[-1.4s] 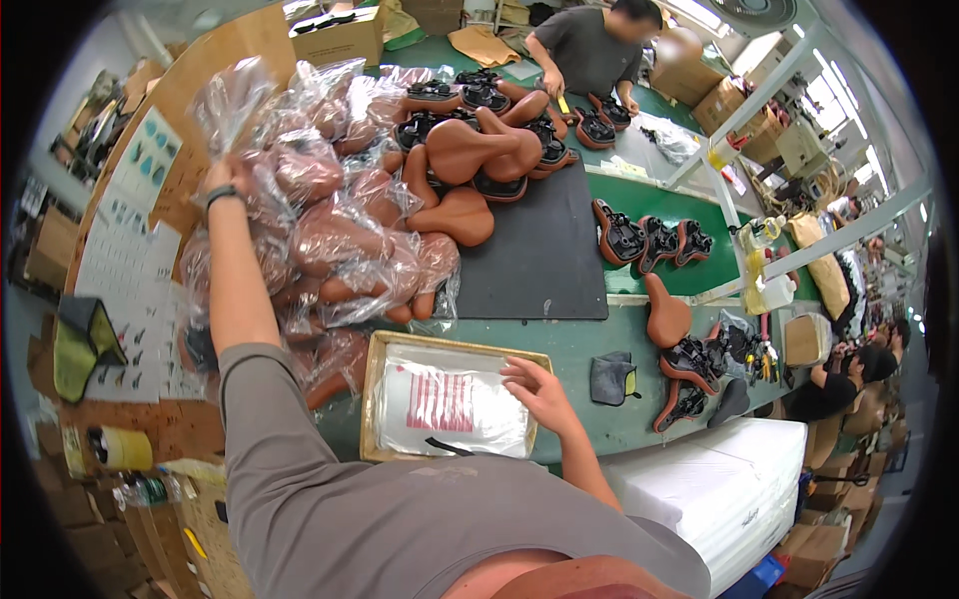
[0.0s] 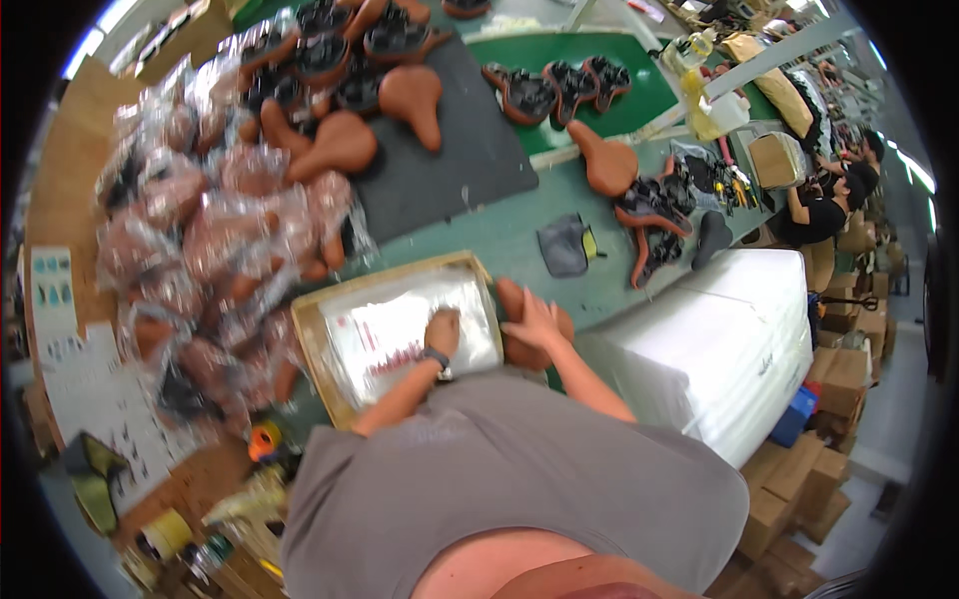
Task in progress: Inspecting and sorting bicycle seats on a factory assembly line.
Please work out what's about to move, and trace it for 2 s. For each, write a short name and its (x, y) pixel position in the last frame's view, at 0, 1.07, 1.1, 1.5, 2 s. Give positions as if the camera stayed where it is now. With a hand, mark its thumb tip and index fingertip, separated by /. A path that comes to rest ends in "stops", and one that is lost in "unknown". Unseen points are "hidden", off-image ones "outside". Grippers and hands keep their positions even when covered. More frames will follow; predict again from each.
brown bicycle seat with black underside: (530, 325) (532, 360) (525, 353) (414, 337) (469, 319)
clear plastic bag with red print: (405, 335) (405, 327) (403, 328) (385, 350) (399, 351)
left hand: (454, 315)/(456, 314) (444, 327)/(441, 324) (443, 330)/(440, 328) (418, 372)/(426, 368) (337, 386)/(343, 383)
right hand: (507, 326)/(529, 282) (532, 382)/(533, 362) (524, 382)/(523, 359) (432, 376)/(428, 361) (479, 387)/(463, 353)

